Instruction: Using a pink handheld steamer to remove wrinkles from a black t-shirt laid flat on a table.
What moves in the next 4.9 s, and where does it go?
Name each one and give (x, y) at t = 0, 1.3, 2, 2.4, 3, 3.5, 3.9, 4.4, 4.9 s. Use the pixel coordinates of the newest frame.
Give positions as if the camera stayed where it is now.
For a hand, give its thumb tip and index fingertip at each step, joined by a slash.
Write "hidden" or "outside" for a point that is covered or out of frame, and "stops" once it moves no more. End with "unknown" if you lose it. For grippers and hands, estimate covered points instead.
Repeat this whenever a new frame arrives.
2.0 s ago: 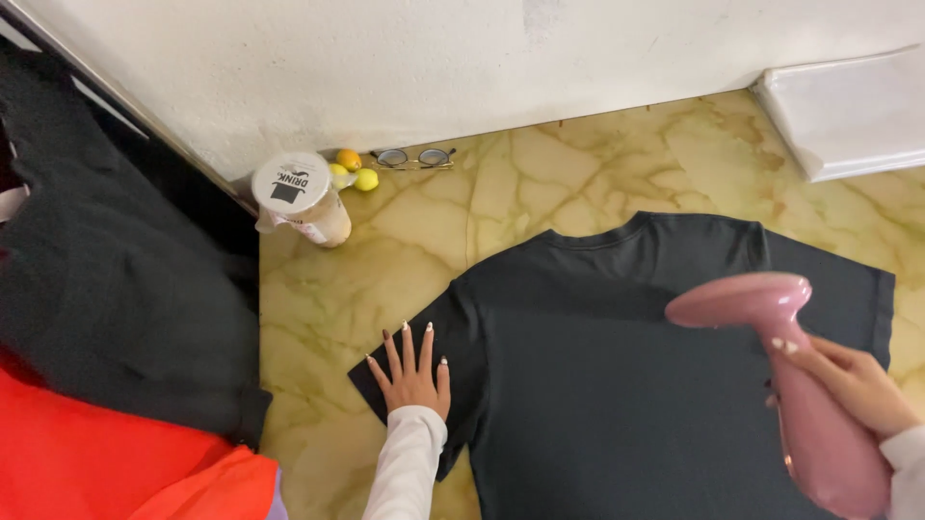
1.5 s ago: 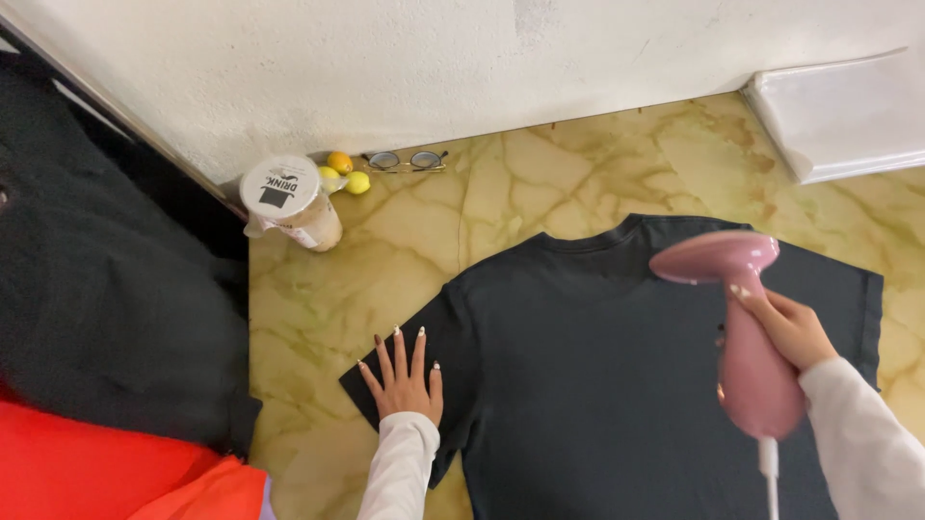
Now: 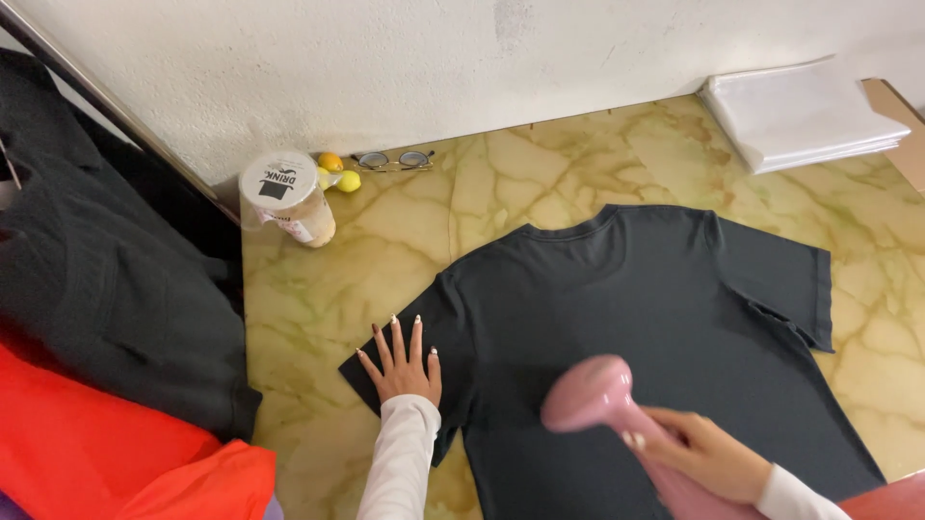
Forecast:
pink handheld steamer: (658, 455) (565, 301) (672, 470) (570, 334) (584, 384) outside (605, 497) outside outside
left hand: (432, 353)/(417, 319) (430, 354)/(412, 320) (430, 354)/(413, 321) (429, 356)/(413, 321) (430, 355)/(414, 320) (433, 364)/(415, 330) (477, 444)/(449, 385) (472, 449)/(443, 393) (471, 452)/(445, 395)
right hand: (631, 437)/(613, 424) (538, 277)/(537, 267) (626, 448)/(605, 423) (542, 316)/(541, 288) (545, 357)/(545, 323) outside/(599, 516) (567, 471)/(552, 427) outside/(571, 518) outside

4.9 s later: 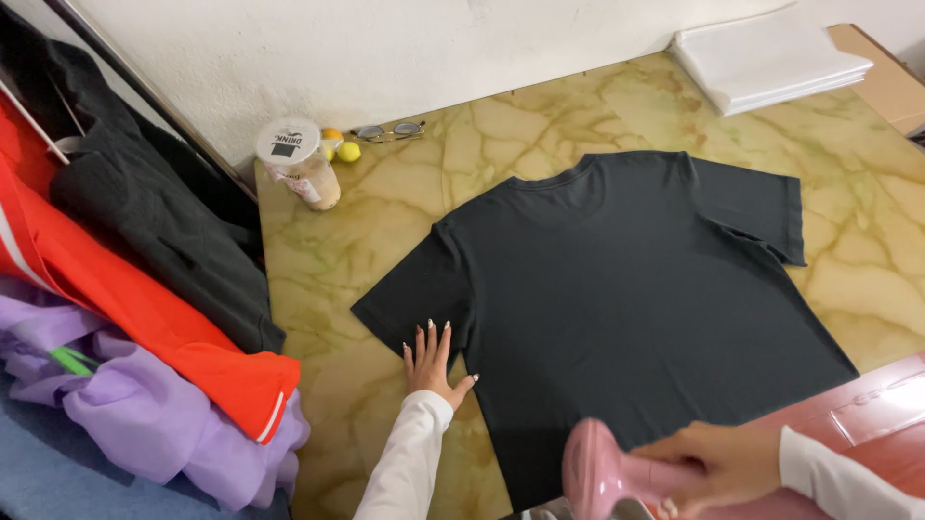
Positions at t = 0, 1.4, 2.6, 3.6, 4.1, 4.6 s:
pink handheld steamer: (687, 487) (689, 408) (740, 421) (785, 354) (774, 323) (719, 288)
left hand: (474, 374)/(446, 324) (527, 374)/(515, 333) (533, 370)/(519, 336) (561, 349)/(549, 316) stops
right hand: (661, 499)/(624, 478) (647, 380)/(627, 360) (703, 396)/(681, 385) (756, 351)/(715, 328) (737, 304)/(698, 292) (696, 262)/(668, 251)

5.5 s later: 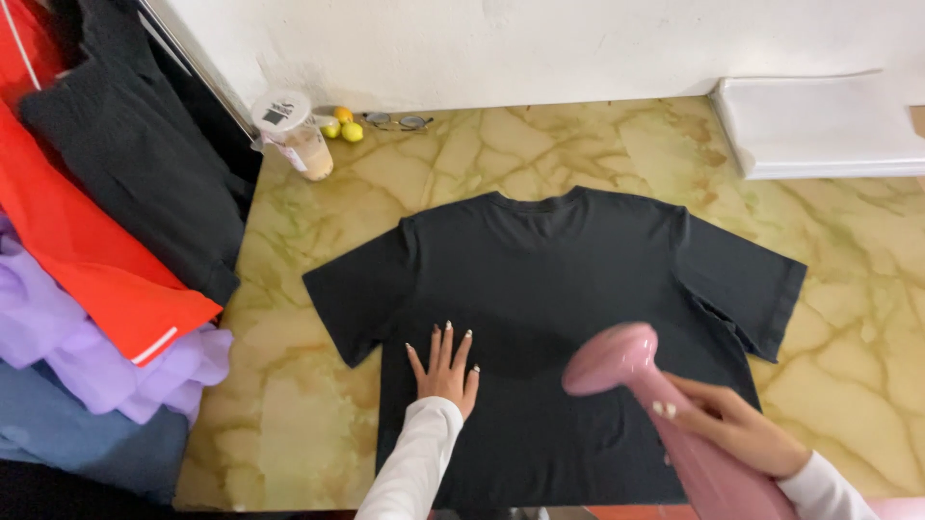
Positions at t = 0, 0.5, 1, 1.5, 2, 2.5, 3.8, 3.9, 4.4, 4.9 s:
pink handheld steamer: (691, 436) (608, 299) (680, 427) (684, 370) (671, 289) (728, 474) (763, 500) outside (759, 444) (762, 425)
left hand: (475, 370)/(470, 334) (496, 337)/(500, 306) stops
right hand: (661, 408)/(634, 378) (597, 266)/(589, 256) (657, 405)/(637, 382) (674, 330)/(660, 328) (644, 263)/(636, 270) (698, 435)/(683, 437) (743, 465)/(731, 457) (757, 500)/(752, 500) (747, 397)/(745, 420) (750, 375)/(760, 411)

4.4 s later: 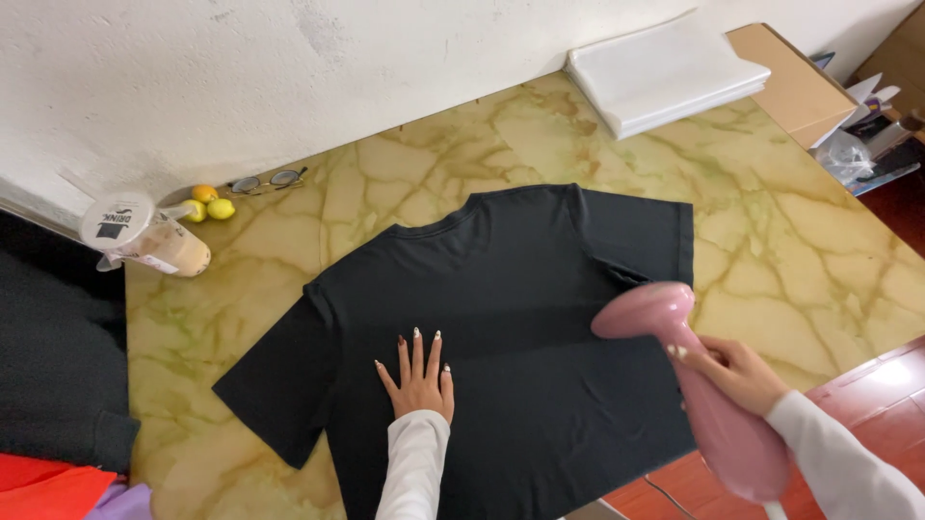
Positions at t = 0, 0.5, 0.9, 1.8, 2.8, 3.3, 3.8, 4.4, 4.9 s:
pink handheld steamer: (705, 390) (702, 373) (802, 500) (687, 389) (662, 390) (704, 501) (708, 496) (636, 452) (616, 459)
left hand: (446, 370)/(439, 335) (446, 371)/(438, 335) (447, 372)/(440, 337) (446, 371)/(439, 336) (449, 412)/(443, 376) (452, 420)/(446, 385) (445, 426)/(436, 390) (437, 441)/(428, 404) (438, 441)/(427, 404)
right hand: (682, 351)/(687, 371) (677, 330)/(696, 358) (786, 484)/(773, 499) (669, 352)/(674, 370) (641, 352)/(639, 363) (688, 481)/(672, 470) (693, 484)/(671, 465) (603, 425)/(607, 422) unknown

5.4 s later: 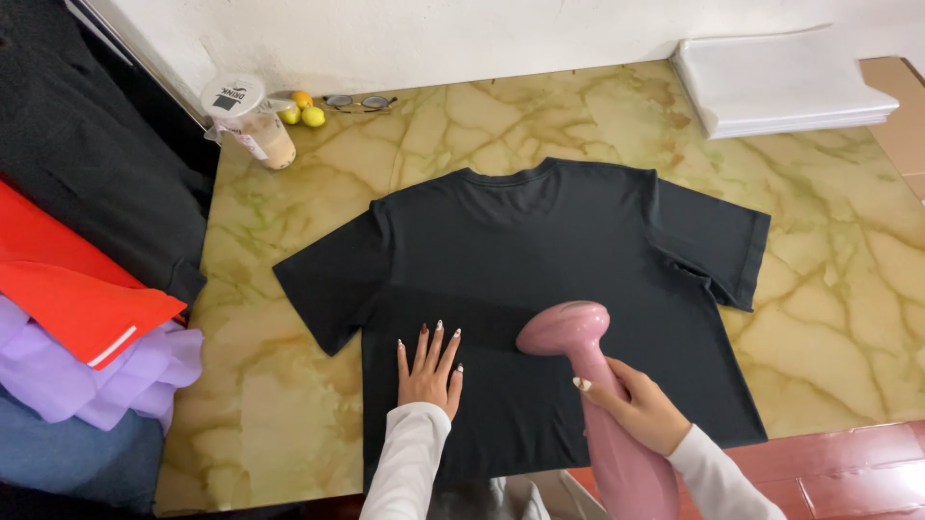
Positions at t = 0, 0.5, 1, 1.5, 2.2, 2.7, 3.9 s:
pink handheld steamer: (611, 419) (646, 502) (586, 403) (604, 459) (561, 421) (573, 475) (524, 491)
left hand: (460, 369)/(459, 333) (458, 372)/(458, 336) (445, 370)/(446, 333) (435, 370)/(435, 337) (418, 393)/(419, 356) (418, 402)/(413, 363) (370, 410)/(388, 387)
right hand: (583, 386)/(584, 383) (686, 502)/(628, 484) (555, 375)/(557, 372) (575, 458)/(573, 451) (516, 400)/(516, 384) (536, 465)/(534, 458) (479, 490)/(483, 470)

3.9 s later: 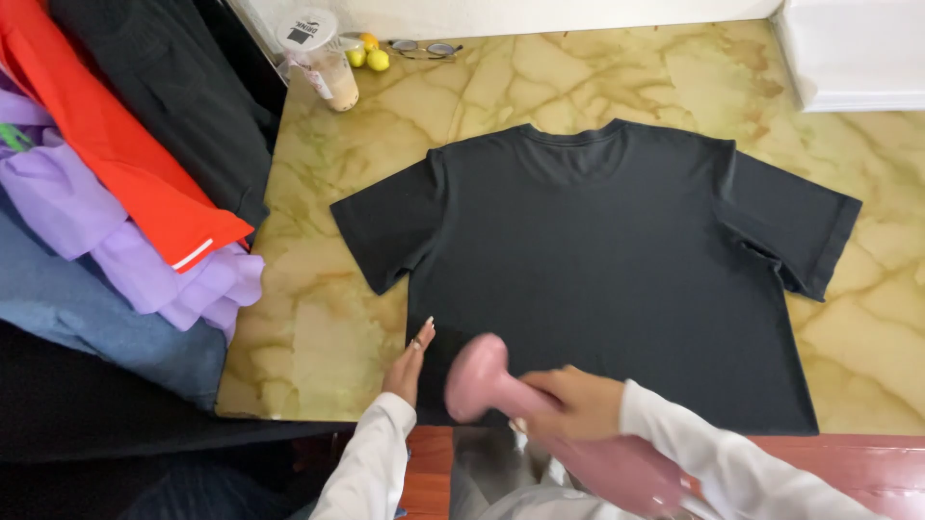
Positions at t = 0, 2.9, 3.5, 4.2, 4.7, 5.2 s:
pink handheld steamer: (564, 430) (806, 498) (769, 452) (814, 470) (764, 407) (699, 285)
left hand: (416, 344)/(433, 326) (501, 369)/(497, 329) (598, 366)/(607, 334) (623, 387)/(632, 346) (571, 314)/(575, 275) (548, 246)/(550, 212)
right hand: (520, 423)/(523, 408) outside/(774, 443) (751, 438)/(734, 428) (816, 484)/(785, 468) (746, 380)/(733, 383) (689, 258)/(682, 256)

